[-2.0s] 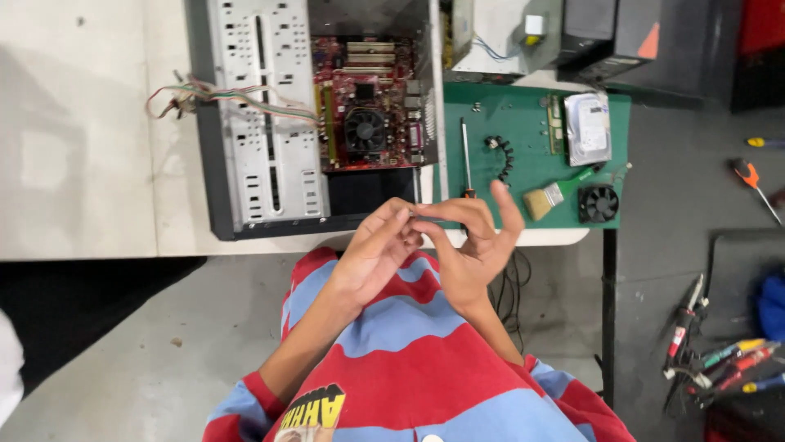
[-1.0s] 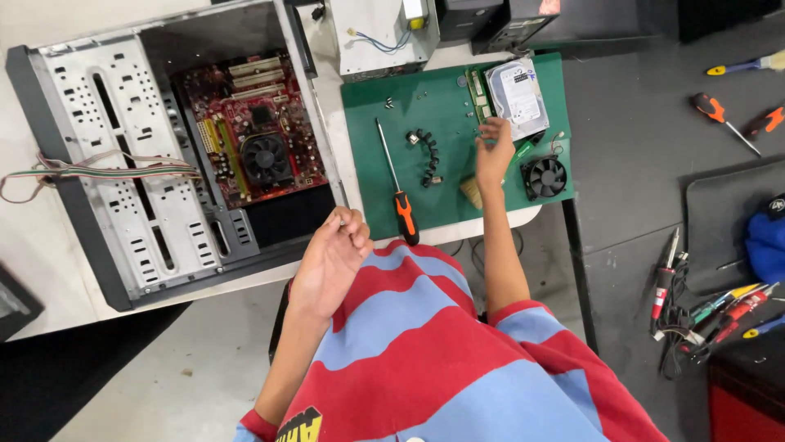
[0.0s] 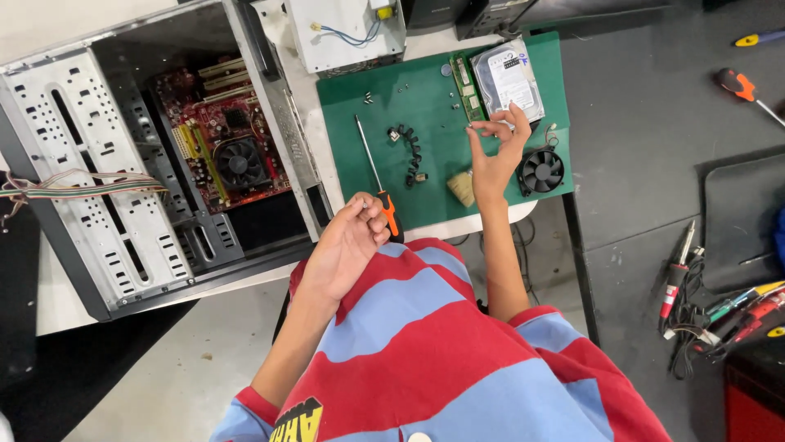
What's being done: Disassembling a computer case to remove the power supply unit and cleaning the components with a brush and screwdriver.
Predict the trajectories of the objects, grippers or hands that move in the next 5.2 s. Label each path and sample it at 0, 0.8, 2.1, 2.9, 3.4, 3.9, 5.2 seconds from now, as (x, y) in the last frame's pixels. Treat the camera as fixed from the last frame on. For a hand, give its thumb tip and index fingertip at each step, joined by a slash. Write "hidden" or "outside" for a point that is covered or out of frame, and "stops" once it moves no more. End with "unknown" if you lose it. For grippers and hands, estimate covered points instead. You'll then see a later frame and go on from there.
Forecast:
orange and black screwdriver: (378, 182) (378, 182) (368, 182) (171, 315) (182, 305) (192, 309) (246, 234)
small metal screw: hidden hidden hidden (23, 241) (11, 248) outside (168, 125)
left hand: (361, 198)/(368, 204) (455, 138)/(447, 131) (156, 265)/(163, 265) (8, 240)/(22, 240) outside/(10, 250) outside outside
right hand: (472, 127)/(513, 105) (473, 211)/(508, 196) (375, 216)/(388, 203) (210, 354)/(225, 332) (225, 344)/(234, 320) (239, 341)/(245, 319) (262, 285)/(286, 261)

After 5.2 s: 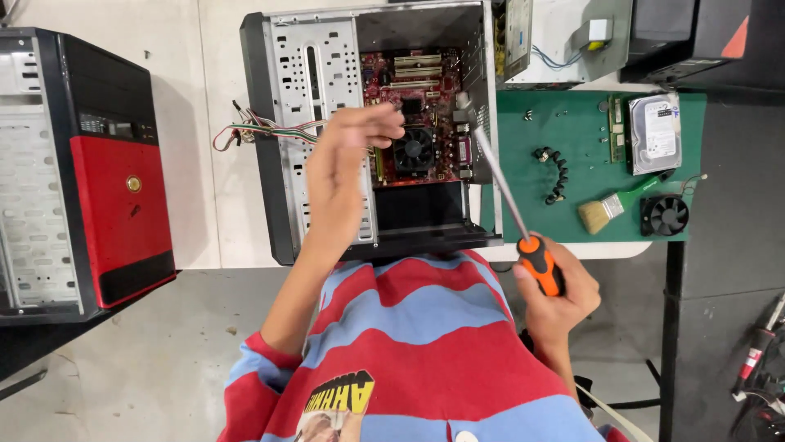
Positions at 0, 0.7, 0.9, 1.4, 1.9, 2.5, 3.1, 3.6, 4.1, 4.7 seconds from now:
orange and black screwdriver: (515, 211) (600, 175) (614, 174) (596, 170) (592, 168) (554, 189) (467, 212) (445, 208) (431, 201) (380, 179)
small metal screw: (464, 102) (617, 44) (642, 31) (612, 21) (595, 24) (495, 82) hidden hidden hidden hidden
left hand: (367, 136)/(393, 108) (392, 179)/(391, 178) (390, 190)/(387, 177) (398, 183)/(387, 184) (403, 182)/(390, 185) (408, 173)/(419, 167) (366, 143)/(350, 127) stops
right hand: (511, 260)/(534, 243) (564, 257)/(591, 247) (577, 255)/(603, 242) (564, 251)/(593, 232) (566, 248)/(592, 228) (559, 235)/(582, 218) (492, 226)/(489, 207) (457, 217)/(459, 204) (431, 210)/(433, 184) (370, 185)/(373, 150)

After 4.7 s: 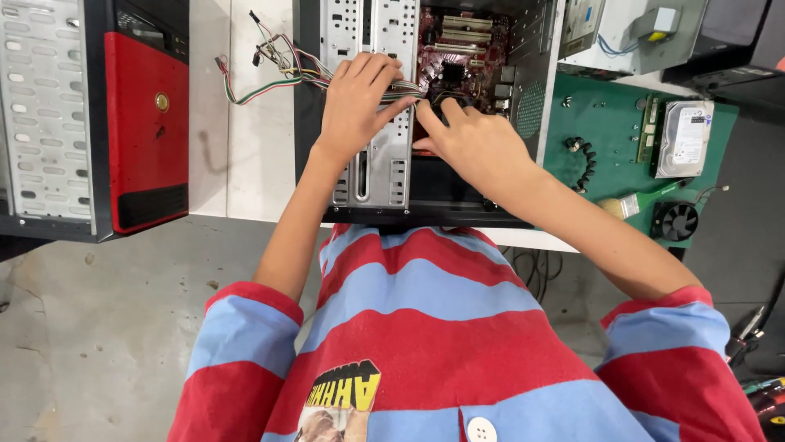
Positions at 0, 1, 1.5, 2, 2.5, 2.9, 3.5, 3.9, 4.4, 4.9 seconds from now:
orange and black screwdriver: (429, 142) (423, 147) (436, 141) (445, 135) (432, 135) (444, 142) (438, 147) (436, 144) (431, 148) (431, 149)
right hand: (417, 148)/(430, 109) (438, 154)/(424, 135) (425, 156)/(430, 141) (433, 152)/(451, 94) (457, 162)/(420, 129) (421, 152)/(453, 119) (479, 155)/(434, 134) (476, 167)/(418, 144) (465, 158)/(404, 143) (460, 153)/(412, 148)

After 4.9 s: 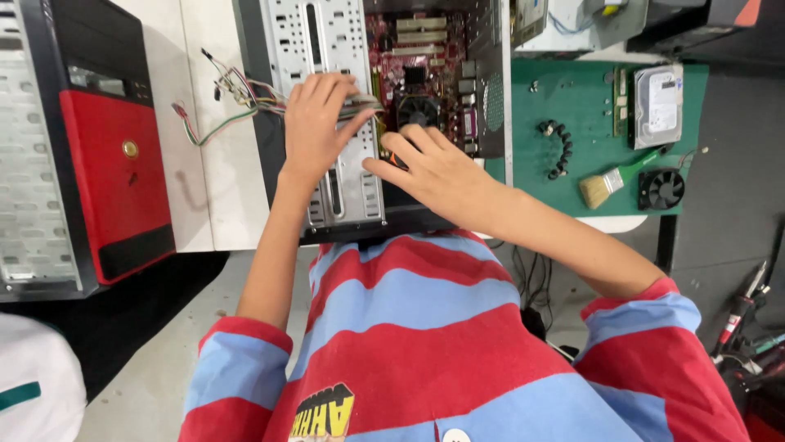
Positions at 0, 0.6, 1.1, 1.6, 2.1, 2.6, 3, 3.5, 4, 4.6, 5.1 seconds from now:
orange and black screwdriver: (394, 157) (399, 154) (391, 135) (390, 153) (387, 165) (386, 172) (393, 162) (403, 149) (414, 136) (417, 136) (431, 137)
bundle of coloured wires: (270, 106) (271, 104) (276, 105) (293, 100) stops
left hand: (376, 110)/(355, 94) (375, 108)/(355, 94) (371, 123)/(369, 97) (411, 157)/(408, 119) (401, 172)/(403, 149) (406, 168)/(397, 135) (396, 167)/(392, 154) (393, 165)/(391, 125) (372, 161)/(349, 121) (348, 154)/(348, 141) (351, 156)/(354, 148)
right hand: (424, 157)/(374, 159) (391, 167)/(395, 122) (368, 160)/(394, 100) (442, 155)/(372, 131) (416, 155)/(344, 140) (407, 179)/(353, 142) (403, 171)/(354, 147) (383, 163)/(360, 131) (407, 149)/(402, 117) (388, 141)/(420, 118) (398, 135)/(441, 122)

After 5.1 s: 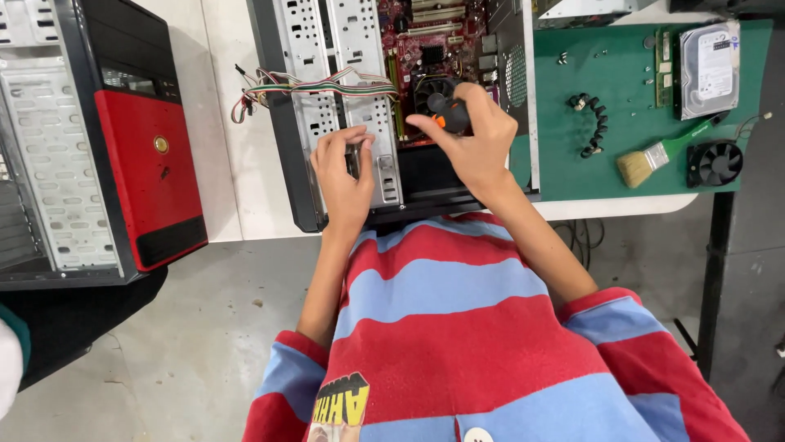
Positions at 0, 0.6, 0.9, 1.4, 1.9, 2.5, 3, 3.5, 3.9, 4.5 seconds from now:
orange and black screwdriver: (446, 119) outside (630, 169) (559, 143) (546, 147) (551, 157) stops
open computer case with red motherboard: (395, 98) (395, 98) (395, 98) (347, 84) (340, 74) (345, 64) (287, 1) outside outside outside
left hand: (366, 143)/(369, 135) (522, 208)/(520, 146) (479, 214)/(513, 188) (409, 213)/(444, 193) (396, 224)/(430, 197) (412, 216)/(415, 195) (401, 156)/(394, 137) (398, 55)/(391, 29) (409, 12)/outside outside
right hand: (411, 119)/(456, 103) outside (573, 208)/(600, 186) (545, 187)/(559, 174) (538, 187)/(556, 177) (450, 110)/(478, 51) outside outside (450, 30)/outside (602, 155)/(595, 143)

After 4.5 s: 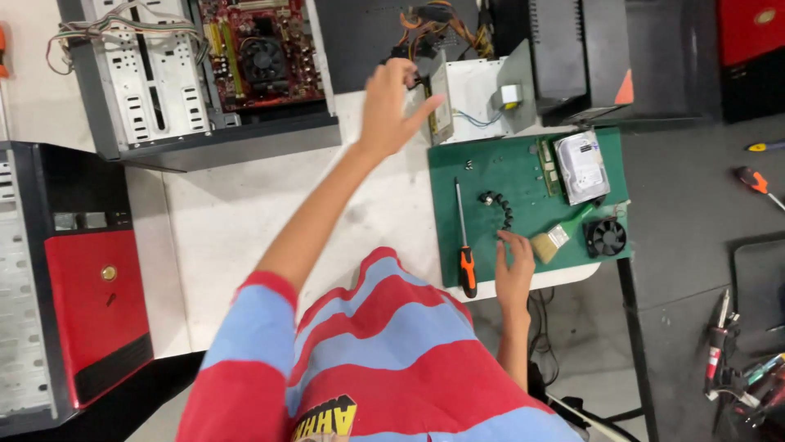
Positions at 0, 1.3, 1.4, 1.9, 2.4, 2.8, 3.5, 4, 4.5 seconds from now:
grey metal power supply cover: (482, 98) (330, 257) (313, 251) (233, 276) (143, 331) (193, 344) (384, 189) (439, 114) (445, 118)
open power supply unit with cables: (437, 86) (458, 98) (456, 99) (437, 184) (395, 295) (374, 261) (359, 255) stops
left hand: (438, 94)/(411, 75) (312, 283)/(296, 276) (301, 283)/(287, 275) (227, 314)/(220, 304) (157, 382)/(155, 366) (193, 385)/(196, 370) (364, 194)/(324, 189) (423, 115)/(398, 121) (403, 111)/(396, 122)
right hand: (500, 244)/(495, 234) (473, 136)/(462, 128) (476, 135)/(463, 130) (488, 213)/(474, 208) (452, 309)/(429, 312) (396, 287)/(391, 293) (391, 259)/(386, 260) (528, 283)/(523, 274) (566, 241)/(574, 239)

